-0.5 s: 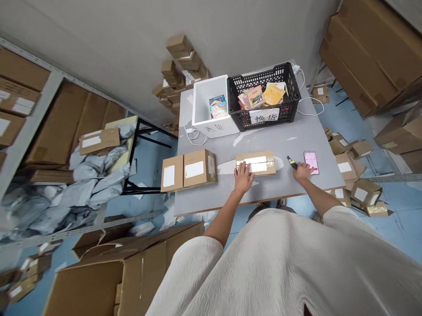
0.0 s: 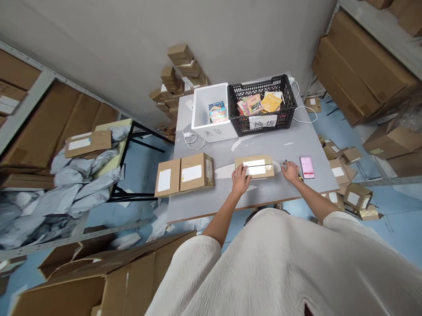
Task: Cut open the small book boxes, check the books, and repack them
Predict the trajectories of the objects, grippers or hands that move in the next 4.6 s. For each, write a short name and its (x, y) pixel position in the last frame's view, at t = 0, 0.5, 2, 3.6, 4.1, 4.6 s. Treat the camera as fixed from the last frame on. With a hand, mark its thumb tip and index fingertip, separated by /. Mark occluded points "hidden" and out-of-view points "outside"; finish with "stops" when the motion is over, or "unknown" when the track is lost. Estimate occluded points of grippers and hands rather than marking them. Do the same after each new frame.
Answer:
translucent white wrapping sheet: hidden hidden (254, 167) (259, 165) (250, 170) (250, 141)
small green and yellow book: hidden hidden (253, 166) hidden hidden (255, 140)
left hand: (249, 175)/(248, 166) (242, 173)/(238, 164) (239, 184)/(235, 169) (244, 184)/(240, 156) unknown
right hand: (283, 167)/(283, 164) (272, 155)/(269, 151) (268, 162)/(265, 151) (248, 173)/(244, 172) (247, 168)/(246, 170) (265, 136)/(266, 133)

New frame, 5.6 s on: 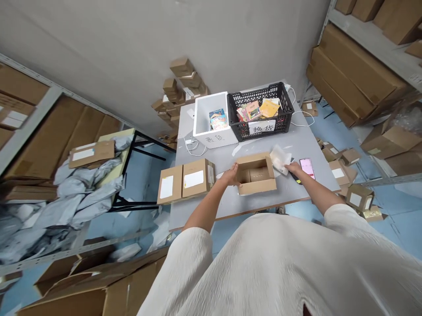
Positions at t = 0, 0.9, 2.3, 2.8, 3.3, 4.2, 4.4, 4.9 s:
small cardboard box with taped label: (255, 174) (253, 170) (225, 161) stops
translucent white wrapping sheet: (280, 159) (283, 159) (280, 160) (281, 159) (274, 169) (277, 171) (276, 171) (273, 168)
left hand: (242, 188)/(239, 162) (250, 185)/(251, 183) (249, 172)/(253, 167) (273, 175)/(273, 168) (275, 177)/(276, 170) (272, 180)/(271, 176) (271, 178)/(271, 177) (264, 174)/(265, 174)
right hand: (283, 167)/(287, 166) (270, 182)/(266, 171) (273, 166)/(272, 160) (289, 164)/(291, 156) (281, 169)/(277, 164) (280, 162)/(286, 157) (280, 163)/(287, 156) (286, 156)/(287, 155)

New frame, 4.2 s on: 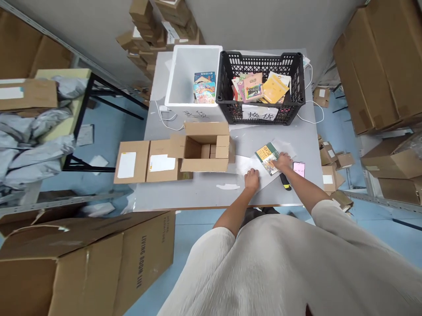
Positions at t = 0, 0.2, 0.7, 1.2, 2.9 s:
translucent white wrapping sheet: (265, 172) (264, 172) (261, 170) (256, 170) (199, 146)
small green and yellow book: (269, 158) (269, 158) (271, 157) (265, 162) (260, 170)
left hand: (257, 178)/(258, 174) (256, 177)/(257, 175) (250, 172)/(251, 171) (253, 171)/(255, 170) (207, 153)/(214, 148)
right hand: (272, 160)/(279, 156) (271, 161)/(280, 155) (279, 156)/(281, 155) (273, 166)/(274, 165) (216, 155)/(212, 143)

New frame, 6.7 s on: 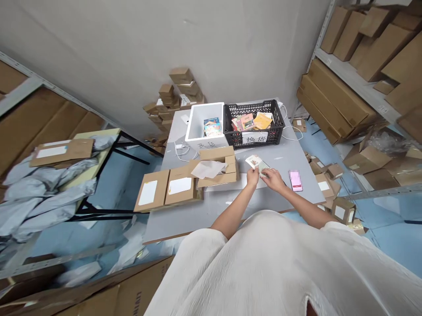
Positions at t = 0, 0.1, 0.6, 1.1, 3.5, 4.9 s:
small green and yellow book: (257, 164) (258, 165) (263, 170) (259, 160) (265, 120) (265, 120)
right hand: (263, 176)/(261, 174) (264, 174)/(262, 171) (269, 171)/(271, 170) (263, 172)/(263, 169) (267, 144)/(268, 143) (238, 173)/(239, 170)

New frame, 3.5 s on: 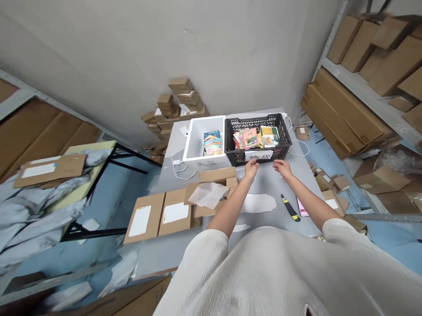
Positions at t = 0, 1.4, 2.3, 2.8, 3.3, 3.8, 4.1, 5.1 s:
small cardboard box with taped label: (214, 190) (216, 193) (226, 188) (286, 184) (358, 199) (365, 217) (365, 217) hidden
right hand: (273, 163)/(274, 161) (242, 197)/(243, 193) (250, 192)/(252, 190) (305, 199)/(304, 195) unknown

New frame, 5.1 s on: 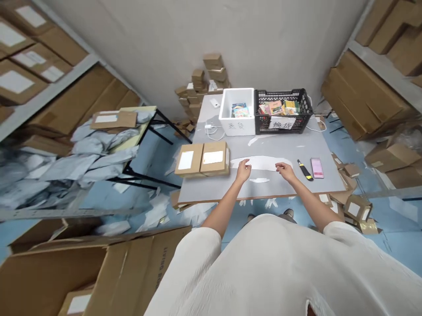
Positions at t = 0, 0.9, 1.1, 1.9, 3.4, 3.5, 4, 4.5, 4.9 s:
small cardboard box with white label: (215, 157) (216, 158) (217, 159) (246, 162) (272, 160) (274, 160) (271, 161) (269, 157) (268, 161)
left hand: (249, 165)/(250, 160) (211, 173)/(210, 167) (212, 173)/(209, 168) (239, 177)/(238, 172) (266, 170)/(254, 158) (265, 168)/(254, 156) (260, 158)/(253, 150) (254, 151)/(250, 151) (255, 157)/(252, 155)
right hand: (277, 167)/(275, 167) (230, 169)/(230, 167) (229, 168)/(227, 167) (257, 173)/(255, 169) (285, 155)/(286, 149) (287, 155)/(288, 151) (285, 159)/(287, 155) (287, 153)/(286, 155) (284, 157)/(284, 158)

